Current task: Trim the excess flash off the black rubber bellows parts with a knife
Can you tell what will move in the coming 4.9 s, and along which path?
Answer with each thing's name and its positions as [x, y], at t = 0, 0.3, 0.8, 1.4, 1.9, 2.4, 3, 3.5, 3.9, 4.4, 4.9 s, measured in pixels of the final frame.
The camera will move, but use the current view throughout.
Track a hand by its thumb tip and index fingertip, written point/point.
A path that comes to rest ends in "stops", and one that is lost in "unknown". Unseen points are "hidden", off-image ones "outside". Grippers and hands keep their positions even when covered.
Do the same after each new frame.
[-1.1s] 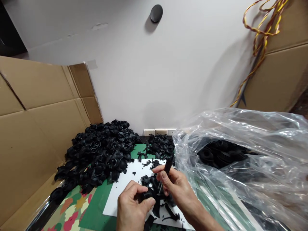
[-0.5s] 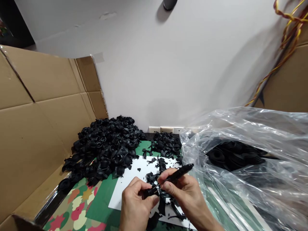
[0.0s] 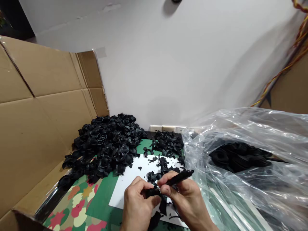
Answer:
black-handled trimming knife: [176, 179] [185, 169] [216, 152] [235, 153] [165, 164] [147, 173] [147, 159] [161, 153] [155, 174] [166, 167] [184, 158]
black rubber bellows: [152, 192] [159, 193] hidden hidden hidden hidden hidden hidden hidden hidden hidden
black rubber bellows: hidden hidden hidden [170, 175] [154, 162] [142, 165] [140, 166] [137, 175] [144, 171] [152, 171] [146, 181]
left hand: [158, 195]/[156, 193] [161, 193]/[159, 189] [161, 173]/[158, 157] [165, 176]/[172, 177] [154, 162]/[154, 172] [150, 163]/[148, 168] [146, 166]/[146, 172] [137, 171]/[138, 178] [141, 168]/[146, 173] [144, 171]/[142, 180] [154, 188]/[152, 176]
right hand: [161, 186]/[160, 187] [174, 167]/[171, 172] [210, 152]/[210, 155] [228, 158]/[227, 155] [158, 164]/[160, 169] [153, 164]/[149, 167] [148, 165]/[148, 168] [160, 152]/[158, 153] [150, 170]/[148, 170] [157, 166]/[157, 171] [173, 158]/[166, 160]

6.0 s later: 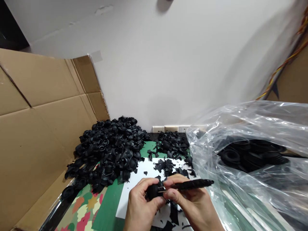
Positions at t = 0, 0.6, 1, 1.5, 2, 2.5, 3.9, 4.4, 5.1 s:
black-handled trimming knife: [189, 185] [183, 193] [192, 177] [185, 199] [183, 186] [191, 175] [192, 191] [185, 183] [184, 188]
black rubber bellows: [154, 191] [152, 194] [147, 189] [153, 196] [154, 192] [155, 191] [152, 202] stops
left hand: [166, 196]/[161, 182] [160, 195]/[155, 187] [156, 194]/[149, 181] [166, 197]/[158, 187] [166, 193]/[160, 188] [161, 194]/[156, 189] [163, 203]/[159, 197] [160, 204]/[159, 191] [159, 204]/[159, 193]
right hand: [167, 188]/[166, 186] [173, 184]/[171, 189] [172, 179]/[170, 179] [164, 191]/[162, 193] [165, 183]/[163, 188] [174, 173]/[173, 177] [175, 181]/[171, 185] [168, 191]/[166, 190] [165, 197]/[162, 200]

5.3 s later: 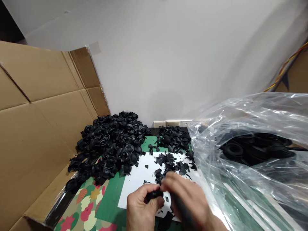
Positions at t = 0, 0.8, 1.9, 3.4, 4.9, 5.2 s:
black-handled trimming knife: [182, 209] [191, 171] [190, 175] [188, 182] [172, 176] [182, 149]
black rubber bellows: [153, 196] [154, 186] [154, 185] [155, 189] [159, 188] [162, 200]
left hand: [162, 199]/[161, 190] [157, 189]/[152, 177] [154, 182]/[151, 181] [149, 176]/[156, 190] [158, 181]/[161, 195] [161, 199]/[165, 208]
right hand: [172, 184]/[165, 186] [172, 173]/[170, 176] [169, 175]/[169, 181] [169, 189]/[166, 189] [162, 174]/[165, 186] [175, 151]/[177, 158]

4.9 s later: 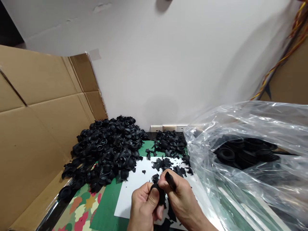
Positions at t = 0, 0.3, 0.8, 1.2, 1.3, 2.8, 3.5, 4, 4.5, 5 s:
black-handled trimming knife: [170, 182] [180, 154] [177, 181] [169, 189] [168, 189] [181, 169] [185, 177] [182, 178] [185, 179] [191, 178]
black rubber bellows: [158, 194] [160, 206] [152, 193] [156, 191] [155, 192] [148, 187] [154, 187] [155, 189] [156, 190] [148, 187]
left hand: [156, 187]/[159, 201] [160, 205]/[164, 214] [149, 193]/[152, 186] [152, 188]/[148, 185] [159, 196]/[150, 183] [147, 190]/[145, 181] [155, 192]/[152, 182] [158, 195]/[151, 184] [158, 193]/[154, 188] [148, 186]/[143, 186]
right hand: [160, 180]/[163, 191] [173, 156]/[175, 163] [166, 181]/[164, 184] [161, 189]/[167, 200] [160, 191]/[164, 199] [171, 169]/[171, 185] [168, 181]/[167, 182] [165, 183]/[165, 187] [166, 183]/[166, 187] [173, 177]/[173, 180]

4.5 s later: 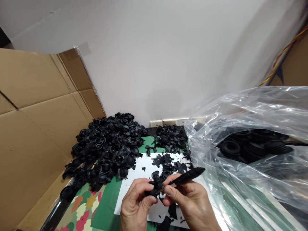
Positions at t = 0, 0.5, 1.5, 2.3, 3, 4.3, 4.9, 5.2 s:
black-handled trimming knife: [184, 178] [190, 177] [186, 170] [186, 173] [176, 186] [161, 196] [172, 177] [177, 179]
black rubber bellows: [154, 190] [145, 188] [147, 196] [148, 191] [147, 191] [151, 193] [149, 194] [148, 194]
left hand: [155, 194]/[152, 188] [144, 187]/[139, 187] [146, 197]/[143, 191] [146, 191]/[145, 184] [146, 191]/[145, 183] [154, 197]/[150, 188] [147, 193]/[147, 186] [146, 193]/[146, 185]
right hand: [163, 183]/[164, 186] [170, 177]/[172, 179] [169, 175]/[171, 175] [169, 175]/[170, 184] [170, 183]/[170, 191] [162, 201]/[157, 210] [170, 183]/[173, 189] [171, 182]/[177, 191]

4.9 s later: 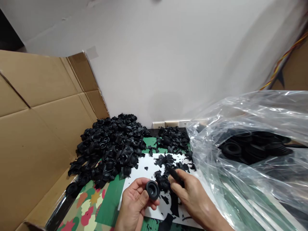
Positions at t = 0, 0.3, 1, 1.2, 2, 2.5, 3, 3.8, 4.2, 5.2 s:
black-handled trimming knife: [175, 175] [179, 177] [174, 181] [170, 190] [172, 181] [176, 179] [171, 191] [169, 186] [165, 189] [178, 179]
black rubber bellows: [153, 190] [152, 190] [151, 189] [151, 188] [156, 189] [159, 187] [156, 187] [158, 190] [158, 191] [152, 185]
left hand: [151, 189]/[150, 183] [150, 188]/[149, 182] [149, 187]/[147, 182] [152, 190]/[148, 183] [154, 187]/[152, 179] [156, 185]/[156, 184] [153, 182]/[149, 179] [158, 185]/[151, 182] [159, 185]/[151, 181] [150, 181]/[144, 180]
right hand: [173, 181]/[175, 186] [174, 180]/[179, 189] [169, 182]/[168, 187] [163, 187]/[161, 201] [160, 183]/[161, 185] [164, 182]/[167, 185] [165, 187]/[161, 191] [162, 189]/[167, 199] [166, 193]/[167, 196] [176, 181]/[173, 179]

